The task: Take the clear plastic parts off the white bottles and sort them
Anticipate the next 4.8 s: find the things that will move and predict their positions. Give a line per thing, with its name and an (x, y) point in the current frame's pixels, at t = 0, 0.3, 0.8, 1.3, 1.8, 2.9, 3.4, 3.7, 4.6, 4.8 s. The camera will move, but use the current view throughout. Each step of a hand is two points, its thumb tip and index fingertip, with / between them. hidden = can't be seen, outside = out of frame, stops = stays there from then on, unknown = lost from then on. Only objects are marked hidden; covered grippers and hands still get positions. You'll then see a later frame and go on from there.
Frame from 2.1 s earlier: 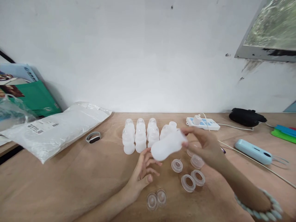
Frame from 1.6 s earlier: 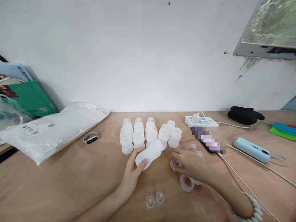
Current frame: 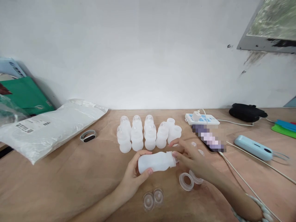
white plastic bottle: (155, 163) (153, 161) (154, 165) (155, 165) (154, 165) (167, 167) (165, 141) (161, 138) stops
white bottle with clear cap: (162, 135) (162, 135) (162, 135) (162, 135) (162, 135) (162, 135) (161, 127) (161, 121) stops
clear nipple with collar: (173, 159) (171, 156) (172, 160) (172, 160) (172, 161) (175, 156) (169, 130) (162, 129) stops
clear silicone nipple: (158, 196) (158, 196) (158, 196) (158, 196) (158, 196) (158, 196) (158, 196) (158, 196) (159, 197) (163, 175)
clear dome cap: (200, 153) (200, 153) (200, 153) (200, 153) (199, 150) (178, 152) (171, 126) (163, 126) stops
left hand: (153, 166)/(151, 156) (151, 162)/(150, 157) (152, 170)/(150, 160) (151, 175)/(150, 161) (151, 173)/(149, 159) (160, 185)/(159, 164) (159, 180)/(159, 164) (159, 180)/(160, 165) (152, 168)/(155, 172) (152, 167)/(155, 172)
right hand: (171, 153)/(169, 149) (169, 162)/(167, 150) (167, 162)/(169, 162) (172, 152)/(171, 154) (197, 149)/(202, 150) (177, 155)/(173, 148) (166, 135)/(167, 129) (162, 130)/(165, 126) (161, 211)/(161, 199) (164, 179)/(164, 179)

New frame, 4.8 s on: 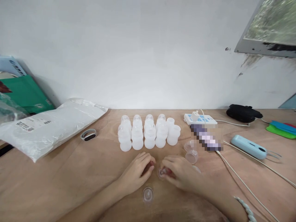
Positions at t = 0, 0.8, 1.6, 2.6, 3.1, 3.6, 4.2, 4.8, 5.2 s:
white plastic bottle: (173, 135) (173, 135) (173, 135) (173, 135) (174, 137) (157, 152) (147, 151) (150, 158) (153, 157)
clear silicone nipple: (162, 173) (164, 168) (158, 172) (160, 174) (160, 175) (158, 175) (161, 168) (169, 159) (173, 153)
clear plastic screw ring: hidden (167, 161) (156, 172) (157, 174) (159, 176) (158, 175) (161, 168) (166, 158) (168, 155)
left hand: (152, 165)/(155, 169) (151, 165)/(155, 166) (160, 186)/(160, 167) (160, 186)/(156, 162) (159, 185)/(161, 164) (150, 172)/(140, 146) (141, 156)/(141, 147) (142, 154)/(145, 154) (146, 163)/(147, 154)
right hand: (163, 177)/(164, 176) (172, 165)/(164, 160) (161, 168)/(164, 175) (156, 191)/(153, 169) (181, 134)/(180, 133) (173, 157)/(174, 163) (161, 178)/(158, 168) (171, 160)/(162, 152) (167, 160)/(165, 147)

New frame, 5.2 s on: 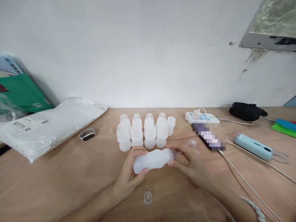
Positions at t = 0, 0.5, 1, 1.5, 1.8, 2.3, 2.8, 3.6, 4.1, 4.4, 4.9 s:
white plastic bottle: (152, 161) (151, 161) (154, 161) (154, 161) (155, 166) (156, 170) (153, 161) (152, 163) (157, 161) (162, 164) (175, 136)
clear silicone nipple: (174, 154) (172, 158) (176, 156) (176, 158) (178, 161) (176, 157) (175, 153) (175, 156) (178, 151) (181, 152) (179, 126)
clear plastic screw ring: (169, 155) (168, 159) (171, 157) (170, 159) (172, 162) (173, 166) (169, 156) (169, 158) (172, 154) (175, 156) (178, 130)
clear dome cap: (192, 145) (192, 145) (192, 145) (192, 145) (192, 145) (192, 145) (191, 146) (175, 156) (179, 151) (181, 153) (179, 126)
left hand: (145, 165)/(147, 155) (143, 157)/(147, 155) (150, 168)/(150, 156) (148, 163)/(149, 155) (154, 177)/(152, 161) (154, 179)/(152, 164) (149, 169)/(147, 159) (148, 169)/(146, 158) (150, 169)/(149, 155) (154, 175)/(154, 157) (152, 167)/(154, 156)
right hand: (168, 161)/(166, 147) (169, 163)/(165, 154) (170, 161)/(166, 146) (168, 166)/(166, 153) (168, 157)/(172, 165) (166, 160)/(171, 163) (188, 139)/(190, 139) (175, 158)/(171, 150) (172, 160)/(168, 143) (164, 171)/(163, 154) (173, 141)/(176, 140)

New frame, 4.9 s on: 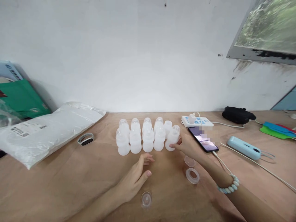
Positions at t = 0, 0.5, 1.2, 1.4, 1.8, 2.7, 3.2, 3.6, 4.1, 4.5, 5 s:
white plastic bottle: (167, 128) (167, 128) (167, 128) (167, 128) (167, 128) (167, 128) (167, 128) (167, 128) (167, 128) (167, 126) (191, 115)
clear silicone nipple: (146, 199) (146, 199) (154, 178) (154, 179) (154, 179) (155, 180) (153, 177) (156, 177) (160, 177) (157, 175) (158, 175)
clear plastic screw ring: (192, 176) (192, 176) (172, 169) (163, 171) (154, 177) (155, 179) (150, 176) (149, 176) (154, 176) (155, 176) (157, 176)
left hand: (150, 169)/(152, 159) (153, 170)/(154, 166) (157, 189)/(154, 175) (158, 193)/(154, 171) (161, 197)/(156, 169) (160, 197)/(155, 170) (155, 187)/(152, 172) (152, 188)/(148, 172) (156, 188)/(156, 172) (159, 188)/(157, 174) (153, 175)/(150, 152)
right hand: (170, 144)/(173, 143) (180, 151)/(179, 148) (178, 170)/(174, 169) (165, 176)/(161, 169) (154, 184)/(154, 181) (156, 180)/(154, 178) (156, 176)/(159, 181) (160, 178)/(166, 182) (180, 135)/(177, 134) (169, 122)/(166, 116) (198, 115)/(200, 108)

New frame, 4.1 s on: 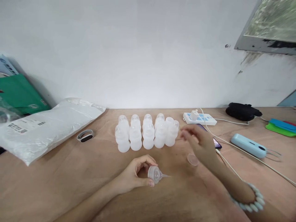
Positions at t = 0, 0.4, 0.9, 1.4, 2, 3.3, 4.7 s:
white plastic bottle: (169, 123) (169, 123) (195, 110) (150, 158) stops
clear silicone nipple: (160, 176) (157, 173) (158, 174) (158, 174) (172, 154) (172, 152) (169, 146)
clear plastic screw ring: (154, 175) (155, 174) (157, 174) (157, 174) (168, 154) (167, 154) (164, 149)
left hand: (156, 187)/(156, 170) (159, 186)/(157, 172) (153, 173)/(150, 149) (144, 169)/(141, 153) (144, 164)/(143, 153) (145, 166)/(144, 154) (147, 168)/(143, 157)
right hand: (181, 132)/(178, 131) (169, 118)/(167, 112) (202, 111)/(204, 104) (156, 189)/(154, 160) (169, 160)/(164, 148) (173, 150)/(165, 149) (181, 145)/(190, 147)

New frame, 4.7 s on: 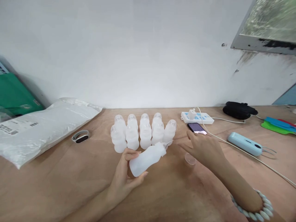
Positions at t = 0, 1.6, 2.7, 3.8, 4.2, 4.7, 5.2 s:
white plastic bottle: (147, 160) (152, 166) (166, 121) stops
clear silicone nipple: (166, 146) (171, 150) (168, 116) stops
clear plastic screw ring: (161, 149) (165, 155) (167, 120) stops
clear dome cap: (191, 158) (171, 151) (168, 116) stops
left hand: (144, 169)/(140, 157) (151, 182)/(148, 161) (153, 181)/(152, 162) (145, 168)/(141, 177) stops
right hand: (178, 144)/(187, 146) (162, 161)/(165, 145) (166, 146)/(166, 139) (157, 165)/(161, 170) stops

